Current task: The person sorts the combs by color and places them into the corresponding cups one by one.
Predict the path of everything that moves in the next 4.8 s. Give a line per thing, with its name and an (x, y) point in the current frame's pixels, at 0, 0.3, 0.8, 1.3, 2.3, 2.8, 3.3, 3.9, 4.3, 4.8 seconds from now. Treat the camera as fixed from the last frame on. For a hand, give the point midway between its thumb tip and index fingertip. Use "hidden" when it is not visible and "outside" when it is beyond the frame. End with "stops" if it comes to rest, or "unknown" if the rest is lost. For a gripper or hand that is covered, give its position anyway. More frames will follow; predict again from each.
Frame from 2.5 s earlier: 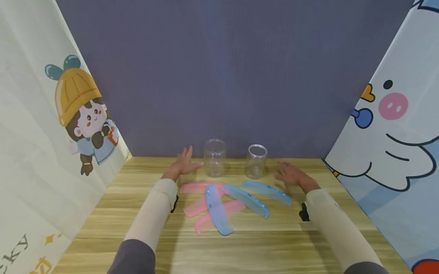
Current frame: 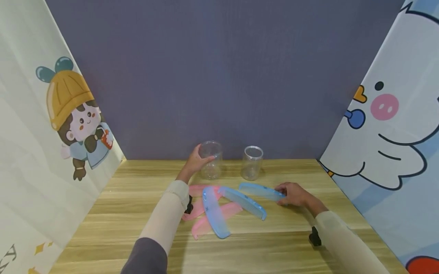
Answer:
blue plastic comb: (263, 191) (263, 190) (262, 189) (263, 188) (261, 186) (263, 185) (262, 184) (263, 180) (263, 175) (263, 169)
right hand: (278, 198) (279, 198) (277, 195) (280, 194) (280, 189) (281, 188) (282, 186) (282, 181) (283, 175) (283, 169)

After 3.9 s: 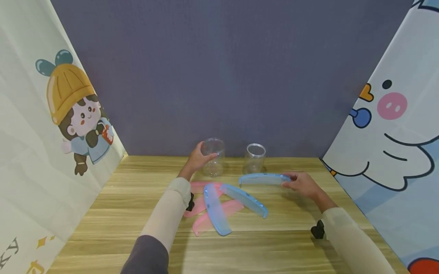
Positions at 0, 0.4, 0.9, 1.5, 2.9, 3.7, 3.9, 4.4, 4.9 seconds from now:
blue plastic comb: (265, 179) (265, 174) (265, 167) (256, 151) (235, 140) (218, 152) stops
right hand: (285, 180) (285, 174) (286, 167) (277, 152) (255, 134) (257, 140) (259, 145) (263, 160) (262, 178)

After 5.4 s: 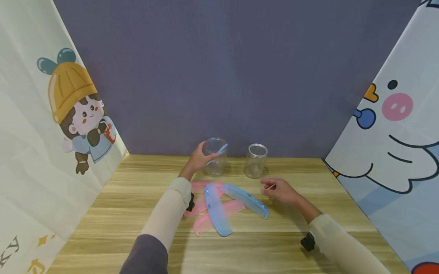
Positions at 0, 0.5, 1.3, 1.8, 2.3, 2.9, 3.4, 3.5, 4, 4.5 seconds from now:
right hand: (264, 188) (261, 198) (260, 207) (260, 211) (261, 211) (260, 206) (262, 203) (263, 203) (264, 200) (265, 195)

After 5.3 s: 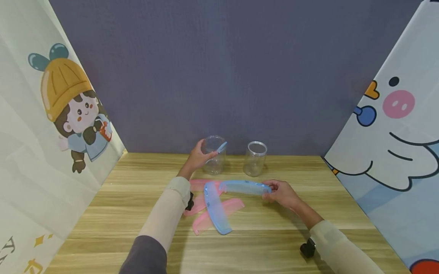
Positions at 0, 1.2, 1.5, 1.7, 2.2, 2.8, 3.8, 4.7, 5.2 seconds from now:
blue plastic comb: (246, 186) (246, 180) (247, 178) (248, 174) (250, 164) (253, 147) (242, 138) (213, 148) (213, 148)
right hand: (265, 191) (266, 182) (267, 179) (268, 176) (272, 166) (276, 149) (262, 134) (255, 135) (253, 158)

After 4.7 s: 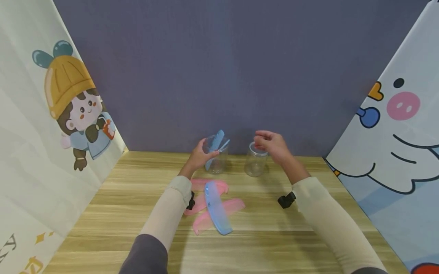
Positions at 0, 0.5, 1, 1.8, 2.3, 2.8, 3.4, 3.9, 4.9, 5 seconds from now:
right hand: (258, 135) (255, 158) (245, 176) (234, 204) (229, 219) (225, 224) (228, 226) (232, 226) (241, 209) (241, 208)

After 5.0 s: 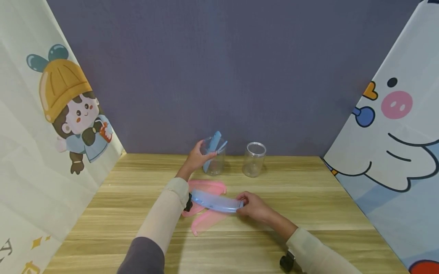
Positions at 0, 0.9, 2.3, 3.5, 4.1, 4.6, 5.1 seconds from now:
blue plastic comb: (217, 202) (218, 200) (226, 192) (232, 170) (236, 149) (235, 141) (233, 138)
right hand: (239, 208) (239, 202) (247, 189) (257, 168) (258, 148) (256, 138) (252, 129)

